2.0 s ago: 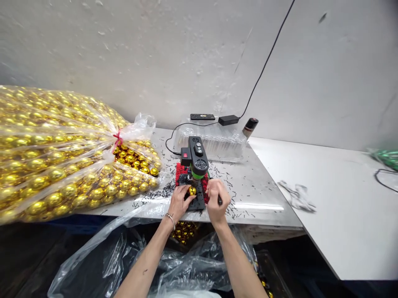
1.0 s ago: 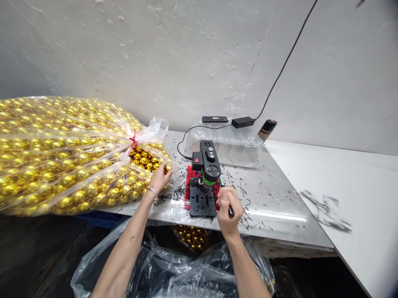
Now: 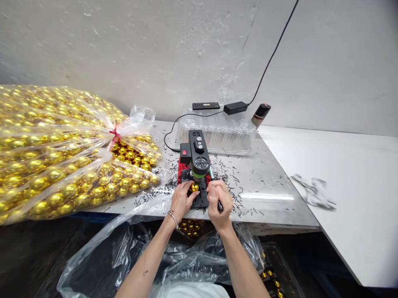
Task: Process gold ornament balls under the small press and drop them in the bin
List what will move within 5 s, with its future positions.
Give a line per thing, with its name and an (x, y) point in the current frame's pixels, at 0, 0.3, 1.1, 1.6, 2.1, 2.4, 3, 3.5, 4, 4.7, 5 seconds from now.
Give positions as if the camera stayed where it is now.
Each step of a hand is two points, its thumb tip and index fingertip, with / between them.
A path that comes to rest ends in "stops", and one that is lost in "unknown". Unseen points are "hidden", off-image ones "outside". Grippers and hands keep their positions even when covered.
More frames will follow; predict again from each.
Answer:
press lever with black grip: (219, 203) (215, 204) (223, 195) (219, 200) (219, 203) (219, 203) (217, 203) (218, 203) (223, 196) (214, 204) (211, 204)
gold ornament ball: (194, 188) (195, 188) (193, 191) (176, 221) (178, 221) (193, 237) hidden hidden hidden hidden hidden
gold ornament ball: hidden hidden hidden hidden hidden hidden hidden (162, 174) (192, 188) (195, 187) (195, 187)
left hand: (196, 190)/(194, 182) (197, 190)/(195, 183) (196, 195)/(193, 186) (176, 225)/(182, 220) (177, 223)/(182, 219) (192, 235)/(190, 216) (161, 163)/(159, 162) (163, 173)/(163, 169) (194, 190)/(191, 183) (198, 191)/(195, 184) (198, 191)/(195, 184)
right hand: (213, 190)/(207, 199) (210, 196)/(206, 203) (215, 185)/(211, 198) (213, 188)/(209, 201) (213, 189)/(207, 200) (213, 191)/(207, 199) (212, 191)/(207, 200) (213, 191)/(206, 199) (215, 184)/(211, 197) (211, 200)/(205, 205) (209, 199)/(204, 204)

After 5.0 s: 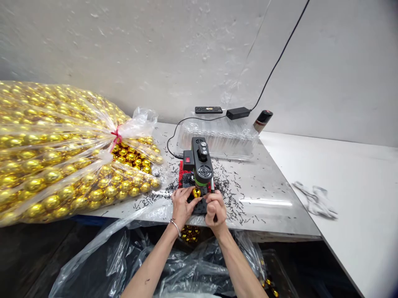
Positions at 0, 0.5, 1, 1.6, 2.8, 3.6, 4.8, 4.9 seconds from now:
press lever with black grip: (215, 212) (225, 210) (222, 210) (223, 210) (229, 203) (218, 212) (225, 207) (225, 207)
gold ornament ball: (197, 192) (199, 236) hidden hidden hidden hidden hidden hidden
gold ornament ball: hidden hidden hidden (152, 167) (190, 193) (197, 193) (183, 269) hidden
left hand: (199, 196)/(197, 189) (202, 236)/(201, 222) (152, 167)/(150, 165) (159, 168)/(158, 164) (193, 191)/(188, 186) (198, 196)/(197, 188) (165, 182)/(167, 176) (162, 171)/(164, 167)
right hand: (212, 206)/(207, 212) (218, 194)/(214, 206) (217, 196)/(212, 208) (216, 198)/(210, 207) (221, 186)/(217, 201) (215, 205)/(209, 211) (219, 192)/(214, 207) (219, 192)/(214, 206)

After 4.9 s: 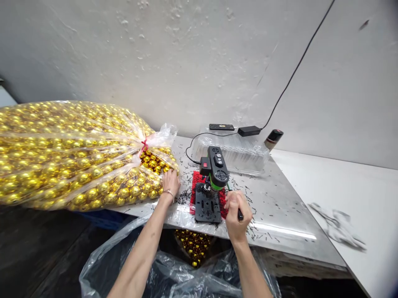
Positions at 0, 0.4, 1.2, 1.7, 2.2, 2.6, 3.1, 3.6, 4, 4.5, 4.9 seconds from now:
press lever with black grip: (238, 211) (238, 212) (237, 214) (233, 217) (233, 218) (240, 213) (237, 214) (237, 215) (237, 215) (236, 215) (231, 219)
gold ornament ball: hidden (175, 172) (206, 200) (209, 202) (209, 202) (210, 237) hidden hidden hidden hidden hidden
gold ornament ball: hidden hidden hidden hidden hidden hidden hidden (183, 192) (205, 201) (209, 202) (209, 202)
left hand: (178, 177)/(180, 175) (179, 173)/(179, 173) (208, 203)/(206, 195) (211, 205)/(209, 197) (212, 205)/(209, 197) (212, 242)/(213, 224) (170, 171)/(171, 170) (184, 190)/(183, 183) (206, 203)/(204, 195) (211, 204)/(209, 197) (212, 204)/(209, 197)
right hand: (233, 197)/(228, 210) (232, 199)/(228, 211) (232, 201)/(227, 212) (229, 208)/(224, 216) (229, 209)/(223, 217) (234, 199)/(229, 209) (231, 202)/(227, 212) (231, 202)/(226, 213) (231, 203)/(226, 210) (231, 205)/(226, 214) (229, 213)/(222, 217)

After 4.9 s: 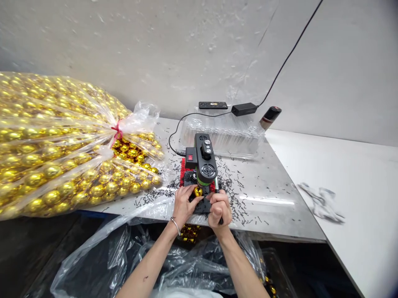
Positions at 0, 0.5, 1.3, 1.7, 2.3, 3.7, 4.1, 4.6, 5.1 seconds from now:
press lever with black grip: (220, 214) (229, 210) (227, 211) (226, 213) (232, 207) (224, 214) (231, 212) (227, 211) (227, 213)
gold ornament ball: hidden hidden hidden (158, 157) (190, 190) (198, 192) (201, 233) hidden hidden
left hand: (201, 194)/(198, 186) (200, 194)/(198, 186) (157, 161)/(160, 161) (162, 158)/(160, 157) (190, 190)/(187, 185) (200, 194)/(198, 187) (199, 235)/(202, 220) (156, 168)/(158, 164) (159, 162)/(157, 159)
right hand: (218, 208)/(210, 211) (222, 196)/(216, 207) (220, 196)/(216, 209) (220, 198)/(214, 207) (224, 190)/(218, 204) (220, 202)/(213, 210) (223, 194)/(218, 207) (220, 197)/(215, 209) (220, 198)/(214, 208)

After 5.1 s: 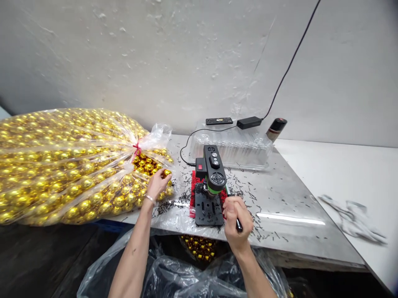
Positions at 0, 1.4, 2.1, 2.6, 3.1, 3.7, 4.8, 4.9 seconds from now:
press lever with black grip: (237, 221) (232, 223) (228, 224) (241, 219) (238, 220) (237, 219) (236, 223) (233, 223)
gold ornament ball: (167, 174) (209, 204) (209, 203) (213, 243) hidden hidden hidden hidden
gold ornament ball: hidden (169, 182) (169, 182) (169, 182) (175, 189) (181, 198) (209, 203) (209, 203)
left hand: (172, 174)/(170, 172) (210, 206)/(208, 198) (210, 206)/(207, 198) (213, 244)/(212, 229) (173, 182)/(174, 182) (182, 200)/(181, 193) (211, 206)/(209, 198) (211, 206)/(209, 198)
right hand: (230, 206)/(225, 217) (227, 215)/(222, 222) (226, 217)/(220, 223) (231, 201)/(228, 215) (230, 205)/(226, 219) (230, 206)/(225, 217) (230, 211)/(224, 220) (228, 214)/(222, 221)

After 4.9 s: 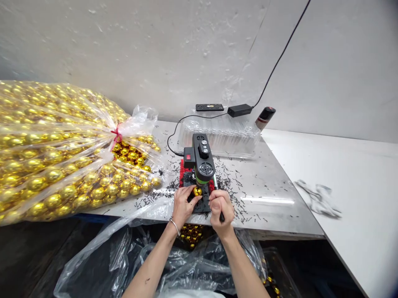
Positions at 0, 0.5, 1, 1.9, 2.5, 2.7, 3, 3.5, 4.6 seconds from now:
press lever with black grip: (220, 211) (218, 210) (228, 208) (224, 209) (225, 210) (224, 210) (224, 209) (219, 211) (225, 208)
gold ornament ball: (197, 191) (198, 191) (201, 238) hidden hidden hidden hidden hidden hidden
gold ornament ball: (156, 182) (156, 182) (156, 182) (159, 174) (187, 191) (193, 190) (198, 192) (197, 191) (189, 226)
left hand: (199, 195)/(197, 187) (200, 195)/(197, 187) (203, 244)/(204, 228) (162, 174)/(163, 168) (188, 190)/(187, 182) (194, 192)/(193, 183) (198, 194)/(197, 186) (200, 194)/(197, 186) (166, 184)/(168, 176)
right hand: (216, 202)/(210, 209) (216, 204)/(210, 211) (220, 193)/(215, 205) (218, 195)/(213, 207) (218, 196)/(214, 208) (218, 196)/(213, 207) (218, 197)/(212, 208) (216, 206)/(209, 211) (218, 193)/(213, 205)

